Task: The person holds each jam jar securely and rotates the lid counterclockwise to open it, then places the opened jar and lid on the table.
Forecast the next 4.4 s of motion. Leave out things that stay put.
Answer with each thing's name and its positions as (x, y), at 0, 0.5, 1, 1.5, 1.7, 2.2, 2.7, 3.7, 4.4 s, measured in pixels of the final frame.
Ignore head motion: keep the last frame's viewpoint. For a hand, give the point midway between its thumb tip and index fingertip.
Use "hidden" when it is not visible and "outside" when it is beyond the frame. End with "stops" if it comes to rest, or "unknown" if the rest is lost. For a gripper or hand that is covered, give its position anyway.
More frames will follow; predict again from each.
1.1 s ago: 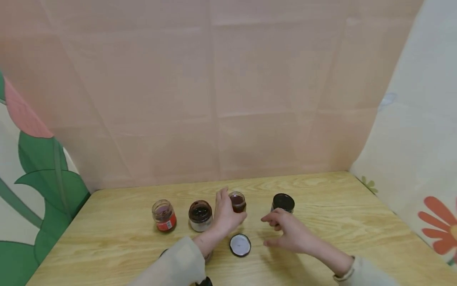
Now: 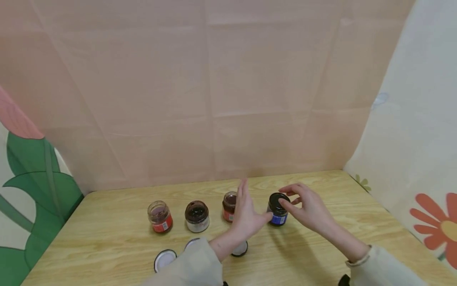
jam jar with blue label: (278, 212) (278, 212) (278, 211) (278, 212) (277, 212) (277, 219) (276, 218) (267, 221) (267, 222)
left hand: (268, 194) (280, 208) (284, 213) (287, 216) (287, 219) (286, 226) (285, 224) (277, 228) (277, 231)
right hand: (288, 196) (295, 196) (297, 192) (298, 193) (298, 195) (290, 205) (291, 204) (284, 210) (283, 207)

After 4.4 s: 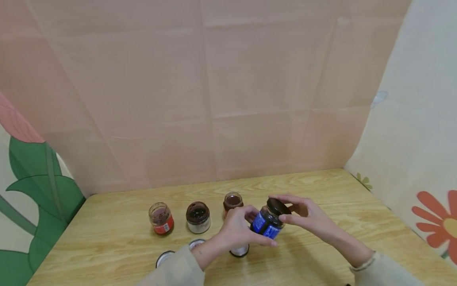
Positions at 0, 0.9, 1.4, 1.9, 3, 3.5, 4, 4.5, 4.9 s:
jam jar with blue label: (268, 222) (268, 223) (267, 223) (266, 222) (265, 215) (268, 210) (269, 207) (268, 203) (267, 201)
black jar lid: (278, 207) (279, 207) (279, 208) (280, 210) (282, 202) (288, 206) (291, 215) (289, 225) (287, 231)
left hand: (278, 231) (279, 231) (278, 231) (277, 229) (277, 223) (277, 218) (278, 214) (277, 208) (276, 206)
right hand: (284, 207) (290, 213) (286, 210) (290, 210) (289, 202) (293, 205) (298, 215) (295, 226) (292, 230)

